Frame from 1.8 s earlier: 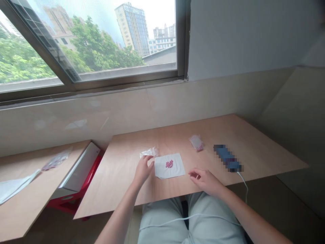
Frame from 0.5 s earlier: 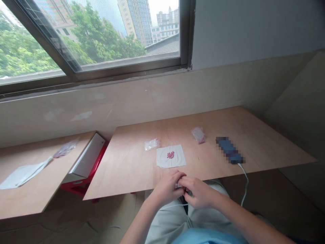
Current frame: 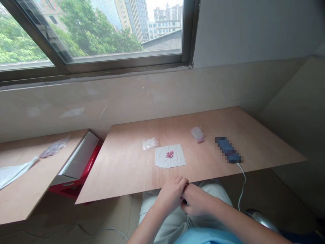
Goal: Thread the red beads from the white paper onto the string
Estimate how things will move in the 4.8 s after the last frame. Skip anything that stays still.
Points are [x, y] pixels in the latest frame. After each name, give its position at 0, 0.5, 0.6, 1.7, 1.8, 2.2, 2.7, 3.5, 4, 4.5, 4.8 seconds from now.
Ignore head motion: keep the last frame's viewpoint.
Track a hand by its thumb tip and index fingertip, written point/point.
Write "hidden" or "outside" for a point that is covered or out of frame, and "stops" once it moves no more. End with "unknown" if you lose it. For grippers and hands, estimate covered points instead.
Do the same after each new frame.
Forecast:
small clear zip bag: [176, 183] [172, 181] [171, 181] [164, 169] stops
left hand: [181, 194]/[189, 187] [171, 182]/[175, 178] [170, 180]/[173, 176] [169, 168]/[168, 167] stops
right hand: [182, 204]/[177, 200] [182, 197]/[169, 187] [182, 196]/[169, 184] [176, 152]/[173, 151] [176, 152]/[173, 151] [175, 152]/[173, 152] [171, 158]/[169, 159] [174, 152]/[171, 152] [174, 152]/[171, 152] [177, 146]/[177, 147] [172, 153]/[172, 156]

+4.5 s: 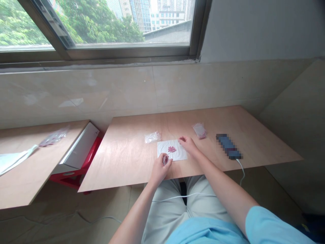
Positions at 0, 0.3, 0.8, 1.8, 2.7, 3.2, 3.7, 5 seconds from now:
left hand: [172, 159]/[169, 160] [171, 159]/[169, 159] [171, 159]/[169, 159] [172, 160]/[174, 156] [166, 153]/[167, 152] unknown
right hand: [180, 140]/[179, 141] [176, 146]/[175, 149] [177, 150]/[174, 148] [164, 157]/[165, 160] [175, 152]/[175, 152] [171, 147]/[170, 148] [175, 148]/[174, 150] [177, 156]/[174, 151]

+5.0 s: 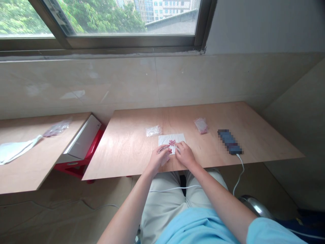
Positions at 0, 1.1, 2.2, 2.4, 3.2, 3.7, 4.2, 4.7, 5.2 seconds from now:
small clear zip bag: [166, 159] [165, 153] [163, 150] [163, 151] [161, 150] [163, 151] [171, 159] [180, 159] [177, 156]
left hand: [169, 149]/[170, 146] [172, 151]/[169, 150] [171, 150]/[169, 149] [171, 150]/[169, 149] [169, 149]/[167, 148] [171, 151]/[171, 149] [169, 146]/[175, 145] [174, 147]/[180, 143] [171, 146]/[180, 148]
right hand: [177, 150]/[174, 145] [173, 138]/[172, 139] [177, 138]/[176, 140] [170, 144]/[169, 144] [175, 143]/[175, 143] [170, 143]/[170, 143] [184, 155]/[182, 155] [182, 156]/[181, 160] [182, 156]/[180, 159]

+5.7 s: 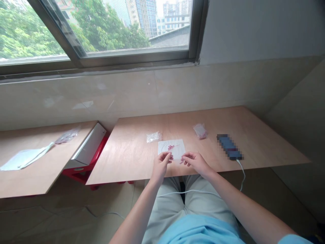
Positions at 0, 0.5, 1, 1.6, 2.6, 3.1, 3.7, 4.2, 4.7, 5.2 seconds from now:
small clear zip bag: [177, 157] [176, 158] [178, 163] [181, 165] [178, 159] [176, 159] [199, 131] stops
left hand: [171, 154]/[172, 155] [171, 155]/[172, 157] [175, 158]/[176, 161] [180, 162]/[180, 164] [173, 156]/[174, 160] [170, 154]/[171, 156] [158, 150]/[159, 149] [157, 144]/[157, 139] [159, 139]/[156, 129] [160, 139]/[157, 129]
right hand: [183, 158]/[182, 158] [180, 161]/[180, 163] [179, 162]/[179, 159] [181, 161]/[181, 163] [184, 156]/[183, 157] [179, 163]/[179, 163] [202, 139]/[202, 136] [198, 166]/[195, 161] [196, 163]/[194, 159] [196, 163]/[193, 159]

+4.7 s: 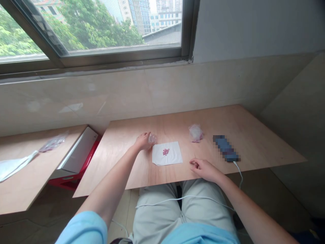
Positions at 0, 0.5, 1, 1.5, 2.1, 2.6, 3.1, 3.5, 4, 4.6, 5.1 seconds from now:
small clear zip bag: [152, 139] [153, 139] [152, 140] [180, 185] [174, 187] [173, 181] [176, 195] [170, 182] [163, 167] [156, 160] [156, 160]
left hand: [154, 143]/[151, 132] [154, 144]/[152, 132] [155, 145]/[153, 135] [185, 194]/[184, 178] [178, 191]/[177, 180] [176, 185]/[173, 172] [175, 196]/[178, 190] [173, 193]/[179, 188] [164, 169]/[166, 166] [161, 160]/[160, 159] [161, 160]/[161, 159]
right hand: [192, 169]/[190, 165] [193, 169]/[190, 165] [193, 169]/[190, 165] [183, 179]/[183, 179] [178, 184]/[173, 186] [176, 182]/[174, 182] [173, 209]/[176, 203] [174, 211]/[174, 202] [179, 186]/[170, 177] [170, 152]/[167, 150] [170, 145]/[169, 147]

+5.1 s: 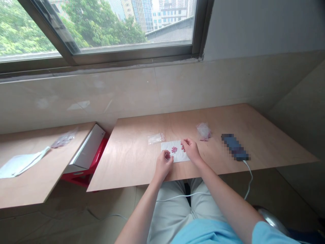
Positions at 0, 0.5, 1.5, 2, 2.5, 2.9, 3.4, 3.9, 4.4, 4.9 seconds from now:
small clear zip bag: [167, 156] [167, 156] [167, 156] [167, 156] [168, 157] [167, 156] [167, 156] [161, 164] [163, 163] [164, 165]
left hand: [172, 156]/[171, 155] [172, 156]/[171, 155] [172, 157]/[171, 156] [172, 157]/[171, 156] [172, 157]/[171, 156] [172, 157]/[171, 156] [172, 157]/[171, 155] [169, 153]/[168, 150] [167, 152]/[167, 148] [173, 156]/[174, 151]
right hand: [180, 142]/[179, 144] [180, 149]/[178, 147] [179, 145]/[178, 147] [178, 151]/[177, 150] [177, 150]/[177, 151] [178, 149]/[178, 150] [178, 147]/[176, 145] [176, 148]/[174, 147] [179, 140]/[179, 143] [170, 149]/[170, 149]

